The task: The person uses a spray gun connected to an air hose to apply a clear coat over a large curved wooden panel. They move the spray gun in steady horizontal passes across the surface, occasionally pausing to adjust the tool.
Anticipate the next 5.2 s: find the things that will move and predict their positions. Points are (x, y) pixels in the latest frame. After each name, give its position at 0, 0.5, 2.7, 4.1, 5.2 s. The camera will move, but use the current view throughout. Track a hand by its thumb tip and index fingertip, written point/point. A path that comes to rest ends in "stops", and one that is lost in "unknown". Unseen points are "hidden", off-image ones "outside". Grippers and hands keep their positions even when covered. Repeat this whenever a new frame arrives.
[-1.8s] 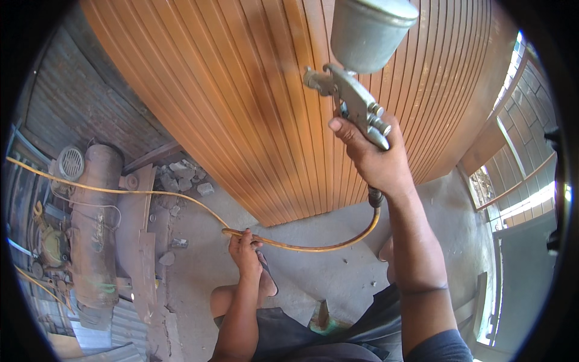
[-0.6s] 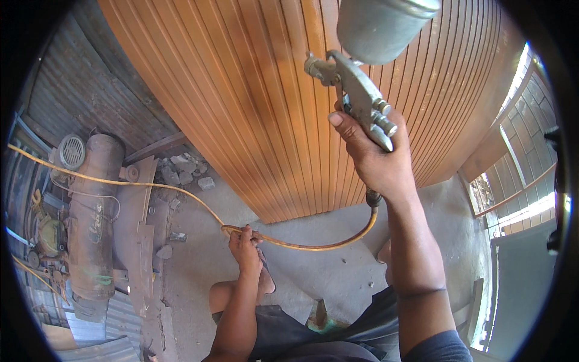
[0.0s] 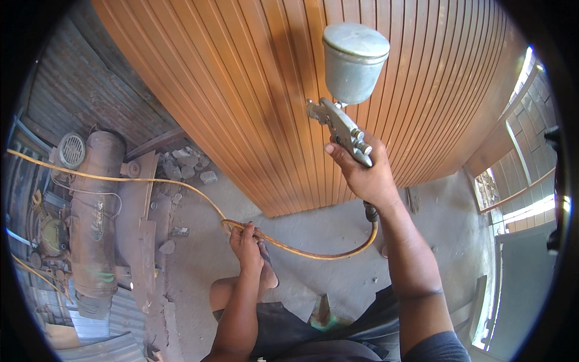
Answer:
metal spray gun with paint cup: (344, 113) (337, 158) outside (427, 234) (329, 203)
yellow air hose: (230, 223) (231, 221) (225, 222) (220, 244) (223, 227)
left hand: (249, 223)/(249, 226) (257, 225)/(254, 228) (243, 215)/(238, 218) (226, 242)/(225, 237) (226, 229)/(227, 225)
right hand: (328, 147)/(338, 147) (328, 185)/(336, 183) (294, 85)/(313, 81) (410, 257)/(396, 239) (314, 216)/(317, 219)

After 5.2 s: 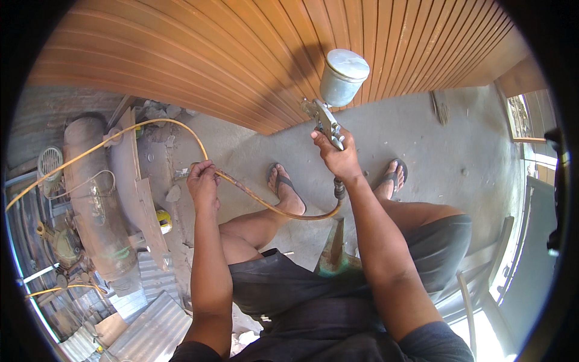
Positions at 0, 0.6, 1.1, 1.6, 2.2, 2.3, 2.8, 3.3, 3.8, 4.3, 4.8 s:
metal spray gun with paint cup: (330, 113) (330, 108) (312, 106) (320, 122) (326, 134) (325, 136) (313, 128) (299, 112) (290, 85) (271, 50) (266, 92)
yellow air hose: (208, 165) (209, 162) (201, 162) (204, 163) (206, 165) (206, 166) (202, 164) (195, 163) (190, 163) stops
left hand: (212, 166)/(211, 162) (215, 164)/(214, 160) (209, 165)/(205, 159) (217, 164)/(215, 159) (232, 167)/(231, 163) (234, 168)/(233, 163) (234, 164)/(229, 160) (224, 161)/(218, 156) (211, 162)/(199, 156) (207, 162)/(193, 157) (219, 160)/(211, 155)
right hand: (311, 133)/(316, 136) (313, 131)/(320, 131) (294, 134)/(302, 131) (305, 140)/(311, 142) (313, 149)/(319, 150) (313, 150)/(320, 152) (302, 146)/(309, 146) (288, 138)/(295, 132) (266, 125)/(277, 118) (236, 123)/(248, 93) (260, 126)/(266, 119)

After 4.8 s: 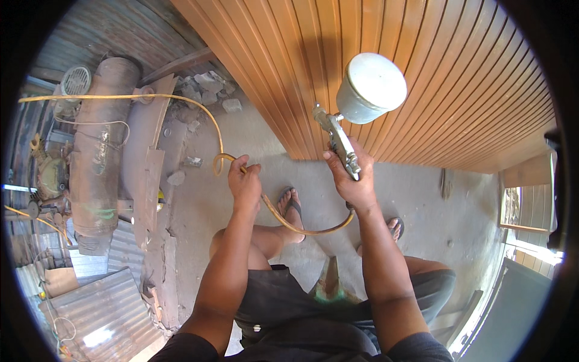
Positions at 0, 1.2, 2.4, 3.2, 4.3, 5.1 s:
metal spray gun with paint cup: (342, 127) (333, 180) (327, 131) (324, 107) (319, 177) (299, 99)
yellow air hose: (223, 157) (239, 170) (218, 156) (218, 158) (237, 175) (207, 162)
left hand: (258, 165)/(249, 157) (282, 181)/(281, 178) (251, 163)/(235, 155) (252, 163)/(240, 155) (302, 192)/(296, 185) (246, 163)/(229, 157)
right hand: (325, 152)/(331, 149) (323, 194)/(330, 195) (311, 156)/(319, 150) (307, 142)/(317, 134) (314, 193)/(321, 192) (284, 138)/(293, 127)

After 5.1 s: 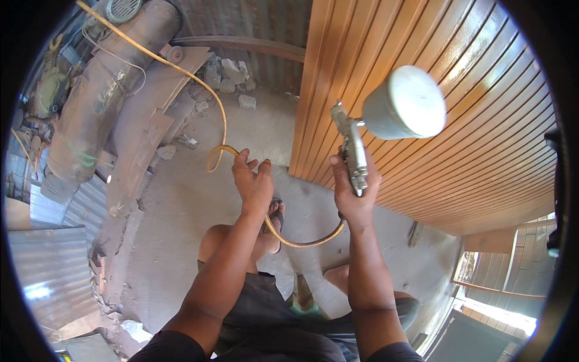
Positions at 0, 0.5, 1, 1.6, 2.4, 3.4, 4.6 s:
metal spray gun with paint cup: (357, 131) (340, 120) (374, 227) (407, 257) (441, 266) hidden hidden
yellow air hose: (224, 148) (221, 148) (261, 168) (247, 171) (285, 175) (288, 186) (287, 189)
left hand: (264, 163)/(247, 151) (267, 159)/(251, 149) (295, 189)/(296, 182) (273, 193)/(282, 183) (304, 198)/(312, 181) (311, 211)/(299, 177) (310, 208)/(298, 180)
right hand: (332, 157)/(342, 150) (320, 146)/(331, 144) (352, 247)/(352, 240) (385, 264)/(385, 258) (420, 272)/(412, 266) unknown

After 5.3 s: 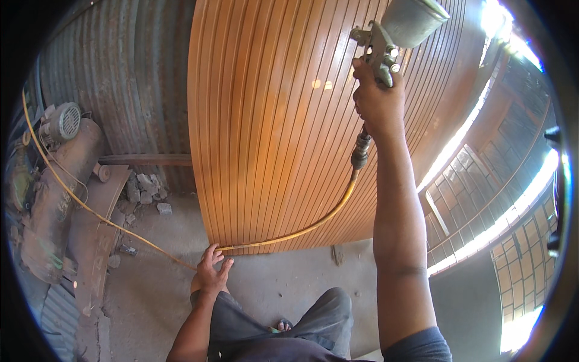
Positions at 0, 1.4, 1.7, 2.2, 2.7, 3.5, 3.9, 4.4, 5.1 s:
metal spray gun with paint cup: (384, 47) (337, 131) (325, 158) (353, 91) (370, 98) (317, 195) (304, 218) (294, 240) (284, 260)
yellow air hose: (210, 251) (203, 251) (201, 251) (203, 252) (202, 251) (192, 247) (191, 247) (194, 249) (203, 255)
left hand: (232, 260)/(216, 245) (225, 256)/(214, 247) (226, 257)/(216, 247) (227, 257)/(213, 245) (226, 256)/(212, 244) (223, 258)/(213, 250) (226, 260)/(217, 252) (225, 253)/(214, 248) (245, 263)/(227, 260)
right hand: (353, 61)/(358, 73) (320, 153)/(327, 151) (312, 176)/(320, 174) (331, 110)/(338, 112) (343, 116)/(348, 124) (303, 210)/(309, 212) (294, 232)/(299, 233) (284, 250)/(289, 251) (276, 269)/(280, 269)

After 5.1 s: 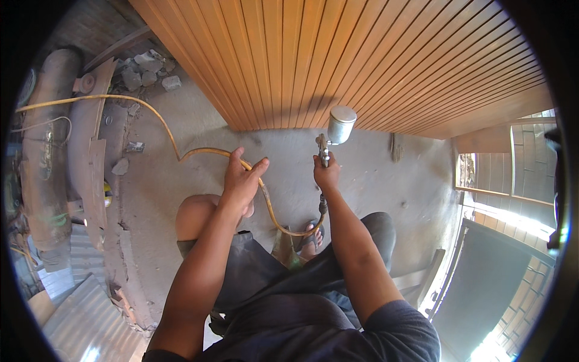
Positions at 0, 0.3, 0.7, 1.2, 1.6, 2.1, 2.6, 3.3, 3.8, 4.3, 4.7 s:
metal spray gun with paint cup: (327, 145) (326, 146) (339, 133) (381, 119) (342, 130) (333, 141) (335, 130) (365, 126) (347, 135) (342, 141) (339, 146)
left hand: (267, 160)/(243, 151) (265, 162)/(241, 153) (247, 153)/(215, 146) (224, 151)/(220, 149) (237, 155)/(235, 155) (243, 159)/(240, 161) (241, 156)/(239, 156) (245, 155)/(241, 153) (249, 157)/(244, 156) (256, 160)/(255, 162) (256, 160)/(254, 163)
right hand: (315, 156)/(321, 156) (313, 156)/(320, 156) (323, 145)/(330, 148) (354, 132)/(358, 131) (327, 139)/(331, 145) (320, 150)/(324, 152) (320, 142)/(324, 142) (347, 135)/(347, 138) (332, 145)/(334, 148) (329, 151)/(333, 152) (326, 154)/(330, 154)

